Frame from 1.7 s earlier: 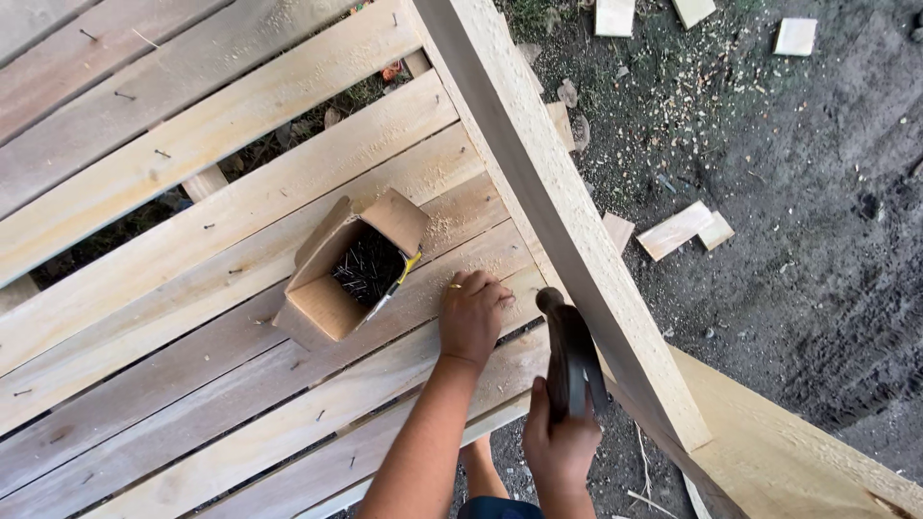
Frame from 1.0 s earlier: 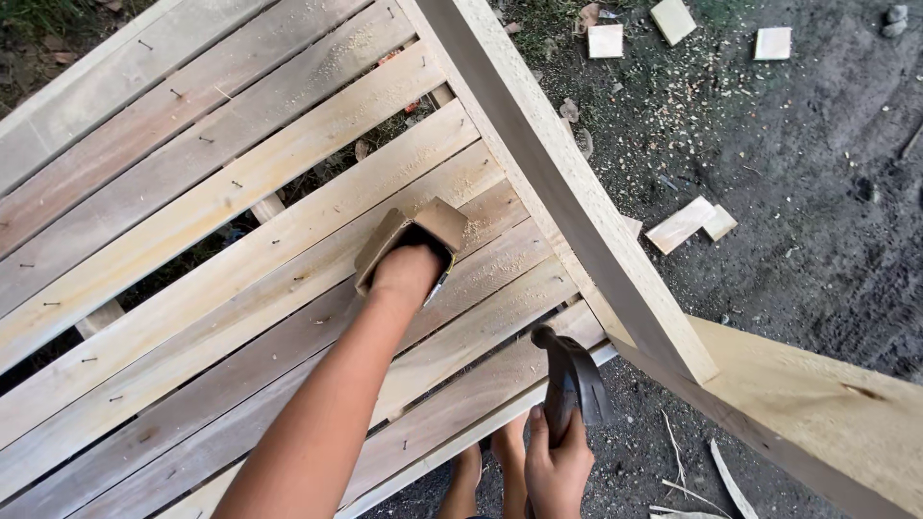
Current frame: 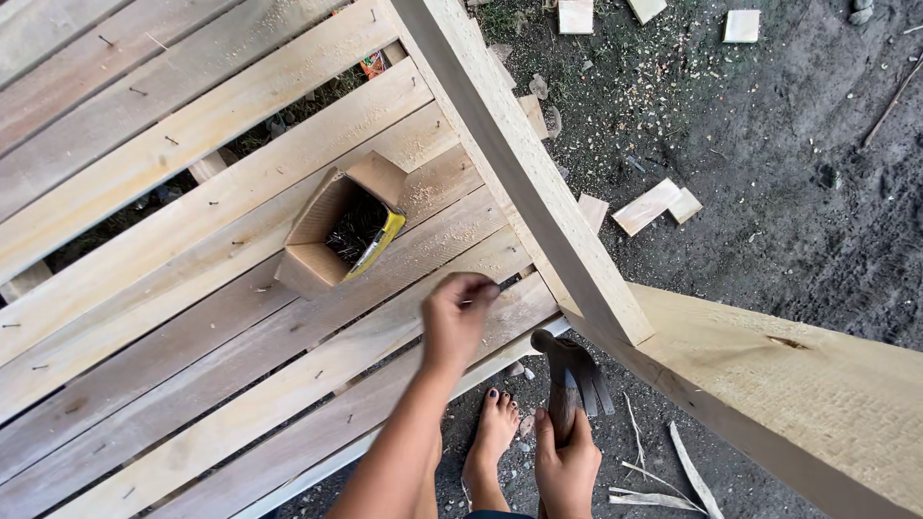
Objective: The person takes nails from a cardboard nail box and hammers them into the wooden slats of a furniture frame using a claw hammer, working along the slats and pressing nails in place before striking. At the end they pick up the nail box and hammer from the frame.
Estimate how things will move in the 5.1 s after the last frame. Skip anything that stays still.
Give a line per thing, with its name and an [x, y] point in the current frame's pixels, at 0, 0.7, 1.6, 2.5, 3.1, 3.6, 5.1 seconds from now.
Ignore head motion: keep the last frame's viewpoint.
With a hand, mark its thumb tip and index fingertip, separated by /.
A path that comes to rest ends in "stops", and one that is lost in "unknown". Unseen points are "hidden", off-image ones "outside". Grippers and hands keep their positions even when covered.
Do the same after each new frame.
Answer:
claw hammer with wooden handle: [564, 392] [580, 394] [566, 351] [597, 419] [596, 383] [570, 351] [567, 364]
yellow cardboard nail box: [343, 226] [343, 226] [343, 226] [343, 226] [343, 226] [343, 226] [323, 266]
small metal nail: [498, 287] hidden [535, 298] [545, 301] [545, 301] hidden hidden
left hand: [497, 284]/[495, 282] [534, 300]/[533, 296] [544, 304]/[536, 278] [523, 355]/[497, 298] [525, 354]/[499, 296] [526, 356]/[498, 296] [328, 302]/[335, 295]
right hand: [543, 411]/[554, 423] [558, 415]/[570, 426] [550, 377]/[571, 369] [573, 438]/[591, 431] [564, 399]/[587, 384] [553, 385]/[567, 387] [546, 374]/[558, 383]

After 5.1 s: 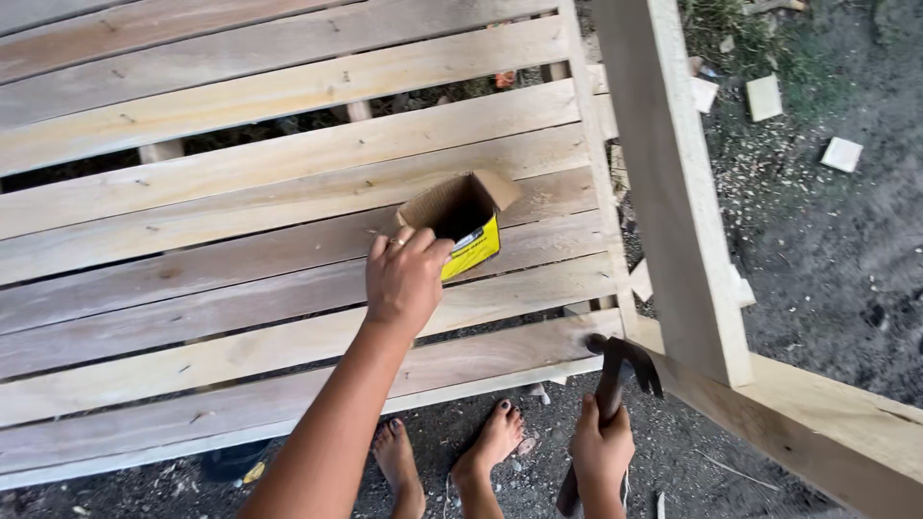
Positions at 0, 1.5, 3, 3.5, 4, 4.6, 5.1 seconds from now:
claw hammer with wooden handle: [609, 395] [482, 419] [470, 376] [429, 351] [457, 374] [466, 392] [473, 383]
yellow cardboard nail box: [456, 226] [472, 257] stops
left hand: [438, 260]/[446, 256] [427, 403]/[382, 342] [350, 378]/[339, 358] [351, 376]/[338, 356] [358, 370]/[349, 356] stops
right hand: [587, 397]/[593, 410] [467, 426]/[481, 438] [460, 391]/[478, 398] [423, 365]/[445, 369] [448, 393]/[466, 375] [455, 423]/[464, 422] [452, 417]/[465, 415]

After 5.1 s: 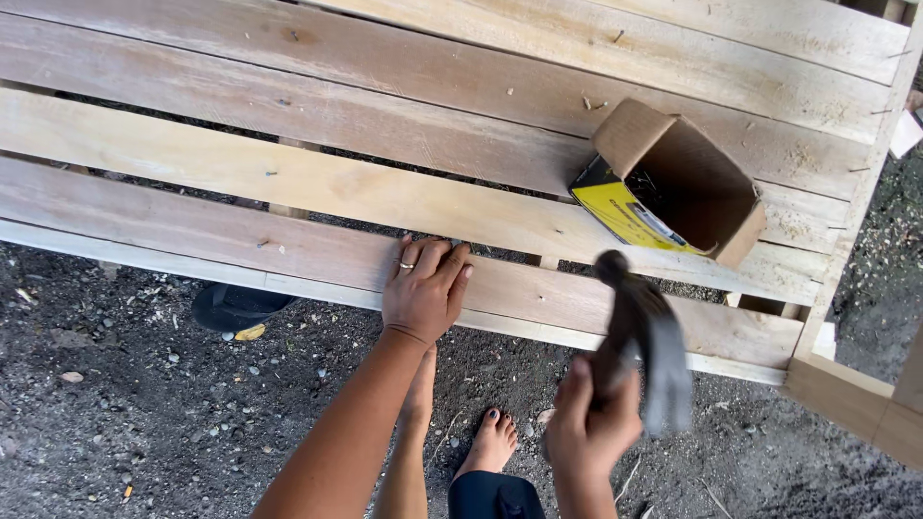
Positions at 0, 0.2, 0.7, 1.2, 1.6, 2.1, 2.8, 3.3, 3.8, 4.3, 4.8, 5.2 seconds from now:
claw hammer with wooden handle: [625, 339] [571, 358] [566, 351] [483, 292] [413, 160] [413, 160] [413, 160] [420, 148] [327, 306] [280, 293] [342, 308] [333, 292]
left hand: [467, 268]/[465, 245] [462, 269]/[464, 249] [463, 267]/[465, 247] [325, 302]/[326, 278] [271, 248]/[270, 210] [274, 248]/[265, 204] [263, 243]/[258, 205] stops
right hand: [576, 367]/[582, 370] [547, 384]/[573, 373] [544, 372]/[562, 384] [468, 326]/[498, 312] [290, 281]/[316, 202] [289, 291]/[311, 214] [279, 292]/[302, 214] [417, 191]/[454, 191] [325, 344]/[347, 331] [274, 329]/[291, 334] [327, 359]/[332, 341] [320, 344]/[332, 329]

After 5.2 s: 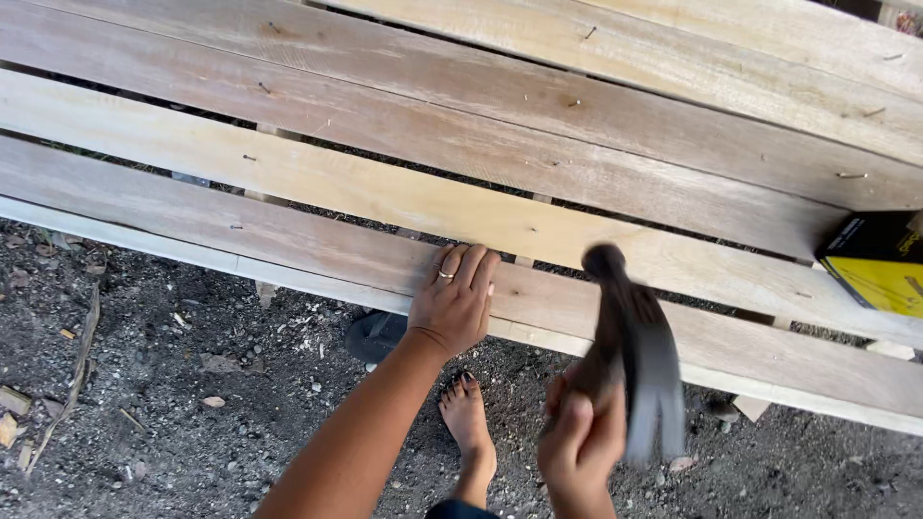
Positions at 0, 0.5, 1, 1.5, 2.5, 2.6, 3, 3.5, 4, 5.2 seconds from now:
claw hammer with wooden handle: [620, 353] [551, 344] [552, 350] [550, 353] [590, 263] stops
yellow cardboard nail box: [877, 261] [877, 261] [877, 261] [877, 261] [877, 261] [877, 261] [877, 261] [877, 261] [877, 261] [749, 181]
left hand: [488, 286]/[491, 251] [486, 290]/[489, 256] [468, 319]/[458, 275] [466, 319]/[459, 273] [572, 330]/[553, 313] [587, 326]/[569, 309] [684, 304]/[664, 282] outside [883, 276]/[759, 254] [727, 290]/[711, 269]
right hand: [579, 400]/[572, 383] [550, 374]/[557, 381] [549, 381]/[554, 397] [545, 379]/[560, 386] outside outside outside outside outside [780, 231]/[758, 244]

